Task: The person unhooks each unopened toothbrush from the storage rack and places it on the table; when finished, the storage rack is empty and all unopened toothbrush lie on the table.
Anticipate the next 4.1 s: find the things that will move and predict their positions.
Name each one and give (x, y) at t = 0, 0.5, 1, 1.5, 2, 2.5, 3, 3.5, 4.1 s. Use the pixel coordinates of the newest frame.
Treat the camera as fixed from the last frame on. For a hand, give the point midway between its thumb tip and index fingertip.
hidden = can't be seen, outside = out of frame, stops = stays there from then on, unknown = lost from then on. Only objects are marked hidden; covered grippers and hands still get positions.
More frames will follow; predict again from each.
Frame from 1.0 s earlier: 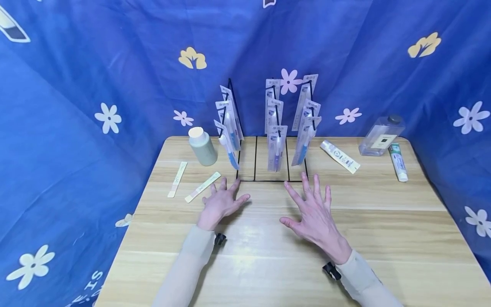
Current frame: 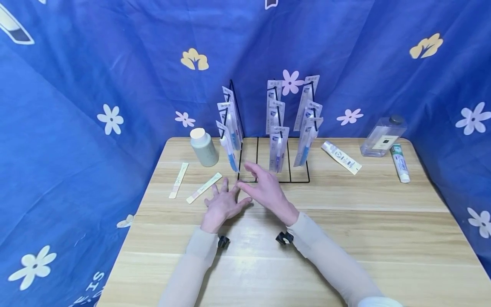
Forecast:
packaged blue toothbrush: (229, 148) (230, 147) (228, 147) (229, 149) (239, 156) (253, 175) (287, 188) (317, 196) (325, 207)
right hand: (228, 174) (217, 156) (215, 155) (217, 157) (227, 164) (244, 182) (278, 194) (307, 199) (315, 202)

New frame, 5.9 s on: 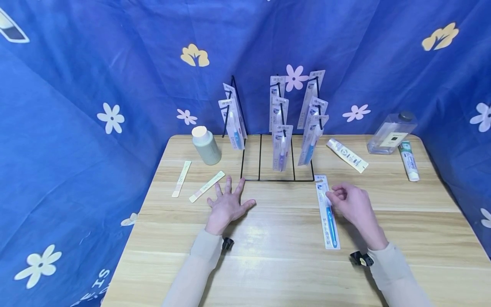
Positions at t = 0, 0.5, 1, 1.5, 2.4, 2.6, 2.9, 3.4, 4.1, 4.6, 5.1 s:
packaged blue toothbrush: (232, 125) (232, 125) (232, 125) (232, 125) (232, 125) (231, 123) (231, 123) (232, 125) (236, 130) (243, 143) (255, 168)
right hand: (318, 192) (284, 193) (249, 183) (232, 162) (224, 136) (222, 133) (221, 131) (220, 136) (224, 140) (231, 153) (244, 178)

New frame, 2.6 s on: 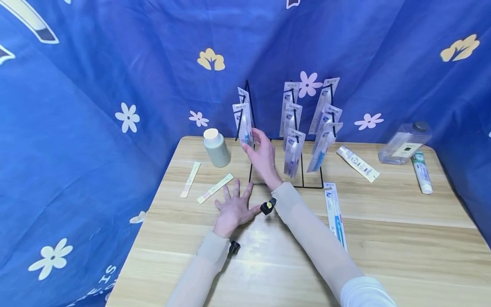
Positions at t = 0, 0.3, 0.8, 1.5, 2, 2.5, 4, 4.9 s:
packaged blue toothbrush: (244, 126) (244, 126) (245, 128) (248, 133) (255, 147) (268, 172) (352, 207) (352, 220)
right hand: (234, 136) (233, 134) (232, 138) (235, 143) (242, 155) (254, 182) (339, 206) (338, 216)

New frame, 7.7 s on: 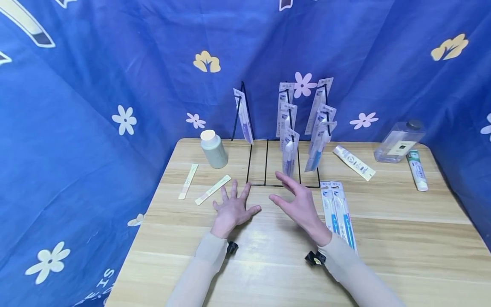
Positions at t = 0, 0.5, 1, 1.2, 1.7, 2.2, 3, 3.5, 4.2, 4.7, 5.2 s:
packaged purple toothbrush: (244, 117) (244, 117) (244, 117) (244, 117) (243, 113) (243, 115) (252, 127) (252, 153) (266, 188) (293, 207) (349, 213)
right hand: (261, 185) (242, 160) (233, 136) (232, 130) (229, 119) (231, 119) (239, 129) (238, 153) (254, 186) (280, 202) (336, 202)

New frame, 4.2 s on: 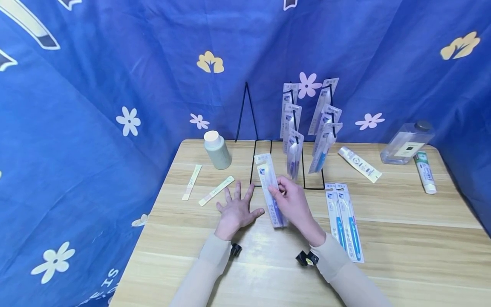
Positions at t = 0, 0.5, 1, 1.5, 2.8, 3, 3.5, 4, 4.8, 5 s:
packaged purple toothbrush: (270, 190) (298, 211) (356, 218) (371, 223) (367, 225) (374, 234) stops
right hand: (257, 188) (284, 204) (341, 204) (357, 208) (356, 212) (355, 206) (317, 188) (288, 168) (279, 159) (279, 159)

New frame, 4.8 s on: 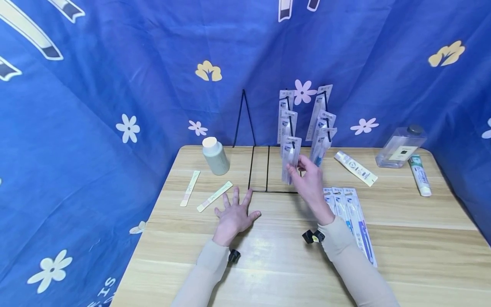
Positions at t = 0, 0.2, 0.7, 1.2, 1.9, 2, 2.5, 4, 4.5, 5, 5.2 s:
packaged purple toothbrush: (291, 159) (290, 161) (296, 164) (305, 168) (341, 196) (349, 201) (380, 222) (373, 226) stops
right hand: (276, 163) (276, 164) (282, 167) (291, 172) (332, 192) (340, 194) (371, 207) (364, 213) (366, 212) (325, 194) (304, 187)

